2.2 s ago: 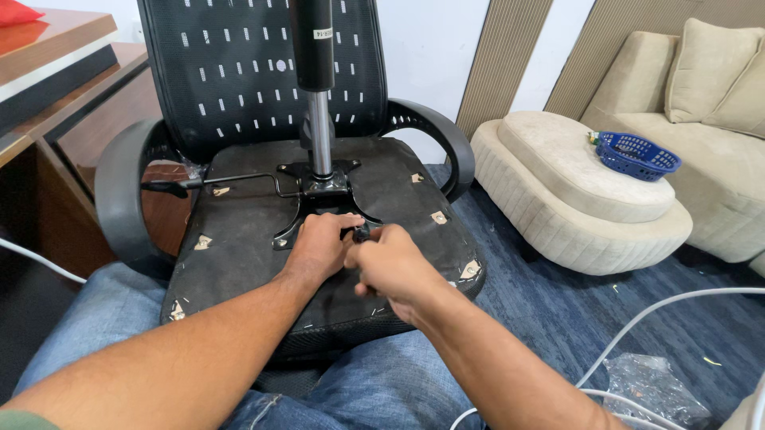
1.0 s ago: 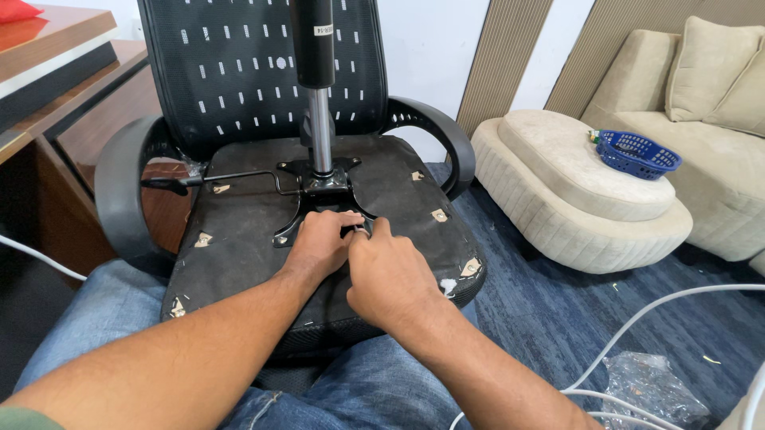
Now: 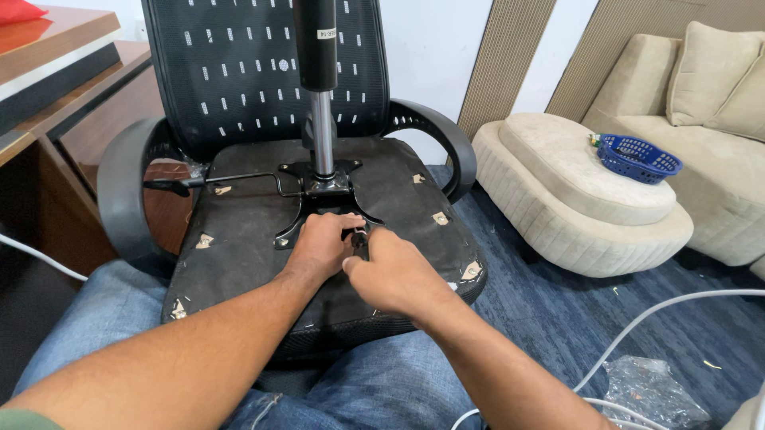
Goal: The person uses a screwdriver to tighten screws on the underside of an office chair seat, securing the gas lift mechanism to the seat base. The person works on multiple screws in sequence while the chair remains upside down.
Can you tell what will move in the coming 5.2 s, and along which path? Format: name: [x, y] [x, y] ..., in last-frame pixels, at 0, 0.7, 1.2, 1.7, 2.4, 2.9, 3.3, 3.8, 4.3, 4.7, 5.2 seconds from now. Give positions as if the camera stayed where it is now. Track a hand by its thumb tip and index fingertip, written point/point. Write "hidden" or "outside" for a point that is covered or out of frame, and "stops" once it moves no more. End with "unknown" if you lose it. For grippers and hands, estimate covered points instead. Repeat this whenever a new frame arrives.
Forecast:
right hand: [349, 262]/[363, 241] [361, 278]/[377, 244] [372, 286]/[357, 252] [356, 267]/[370, 245] [358, 270]/[373, 258] [370, 278]/[371, 244] [372, 270]/[374, 254] [355, 269]/[379, 252] [370, 284]/[366, 238] [348, 262]/[360, 247] [359, 280]/[366, 237]

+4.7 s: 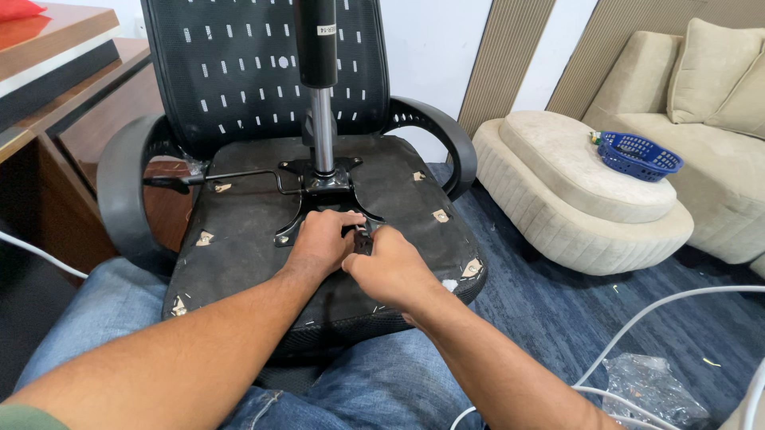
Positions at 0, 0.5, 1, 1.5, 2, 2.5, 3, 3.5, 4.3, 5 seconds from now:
black-handled screwdriver: [363, 241] [358, 233] [363, 238] [361, 250] [372, 268] [408, 285] [419, 295] [414, 303] [389, 294] [375, 253]
black office chair with gas lift: [323, 205] [323, 205] [323, 205] [323, 205] [323, 205] [323, 205] [323, 205] [367, 228] [306, 233] [286, 234]
left hand: [354, 235]/[361, 219] [354, 231]/[363, 218] [351, 232]/[360, 220] [351, 232]/[361, 219] [359, 244]/[373, 233] [395, 258]/[407, 250] [398, 264]/[407, 234] [373, 262]/[382, 235] [313, 235]/[303, 227] [327, 274]/[338, 262]
right hand: [348, 261]/[360, 245] [359, 279]/[366, 235] [367, 256]/[369, 232] [363, 268]/[363, 241] [365, 283]/[375, 251] [385, 295]/[412, 268] [404, 319]/[427, 285] [402, 325]/[411, 292] [387, 311]/[398, 283] [373, 254]/[401, 216]

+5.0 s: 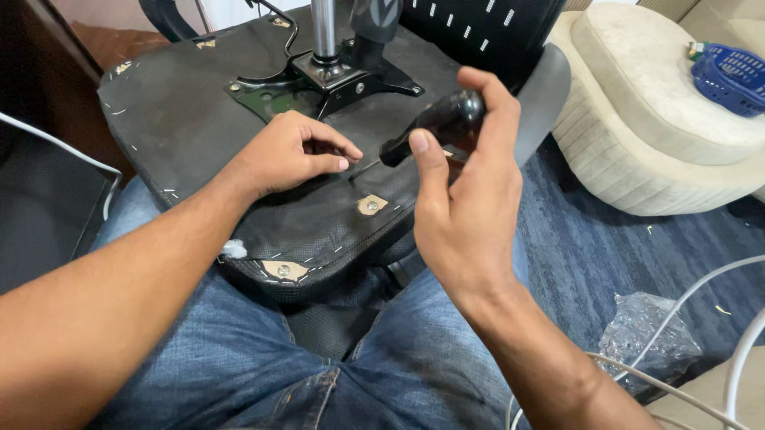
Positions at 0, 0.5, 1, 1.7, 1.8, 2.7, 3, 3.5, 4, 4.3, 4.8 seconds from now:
black-handled screwdriver: [421, 134] [395, 85] [381, 77] [372, 86] [370, 88] [370, 97] [374, 90] [373, 95] [363, 98] [359, 91] [355, 95]
black office chair with gas lift: [308, 110] [308, 110] [308, 110] [308, 110] [308, 110] [278, 96] stops
left hand: [344, 167]/[358, 154] [349, 184]/[371, 166] [351, 191]/[367, 169] [346, 189]/[367, 173] [348, 189]/[368, 173] [368, 176]/[375, 147] [365, 177]/[375, 148] [359, 178]/[374, 148] [357, 177]/[374, 149] [352, 179]/[370, 151] [346, 181]/[366, 153]
right hand: [418, 135]/[468, 76] [392, 44]/outside [372, 40]/outside [372, 47]/outside [370, 47]/outside outside [378, 2]/outside [378, 6]/outside [349, 15]/outside [368, 10]/outside [359, 12]/outside

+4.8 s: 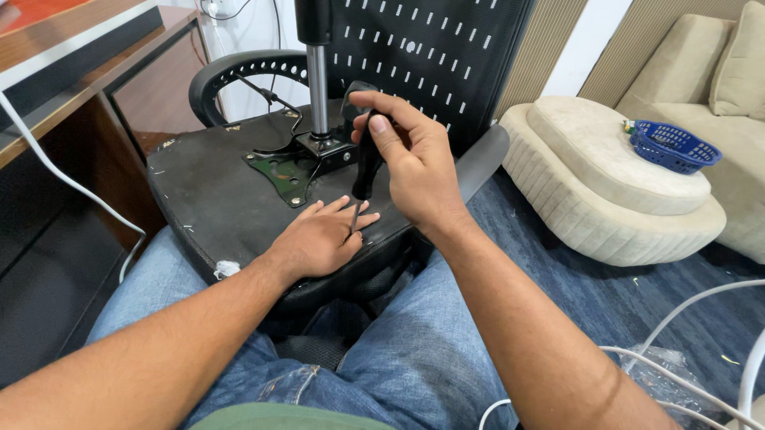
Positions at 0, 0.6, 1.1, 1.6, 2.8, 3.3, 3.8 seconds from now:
right hand: [369, 118]/[350, 95] [385, 99]/[361, 91] [380, 84]/[358, 107] [354, 91]/[343, 97] [360, 99]/[348, 99] [373, 92]/[353, 94] [373, 100]/[351, 95]

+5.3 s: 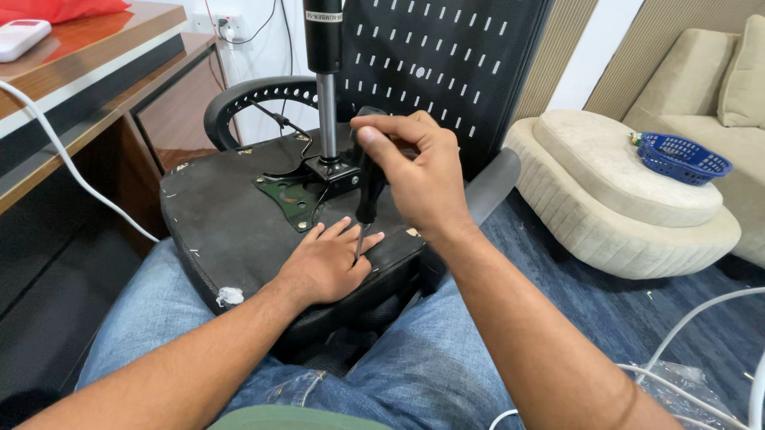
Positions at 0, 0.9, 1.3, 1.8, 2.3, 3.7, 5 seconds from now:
right hand: [365, 136]/[359, 122] [359, 138]/[363, 128] [373, 119]/[355, 118] [373, 125]/[350, 122] [375, 123]/[356, 117] [348, 145]/[357, 128] [358, 133]/[344, 125]

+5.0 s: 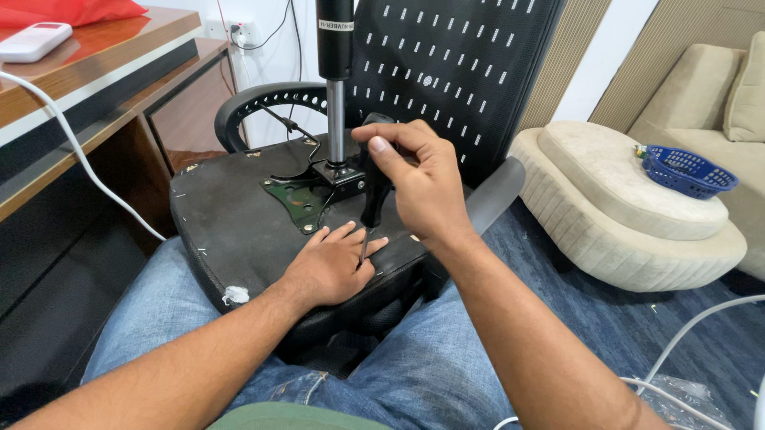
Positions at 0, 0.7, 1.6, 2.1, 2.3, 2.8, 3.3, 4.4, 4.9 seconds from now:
right hand: [369, 140]/[355, 131] [387, 138]/[363, 143] [396, 128]/[369, 143] [401, 123]/[386, 165] [389, 132]/[381, 165] [410, 124]/[379, 143] [393, 130]/[380, 152] [392, 126]/[391, 174] [397, 120]/[383, 161]

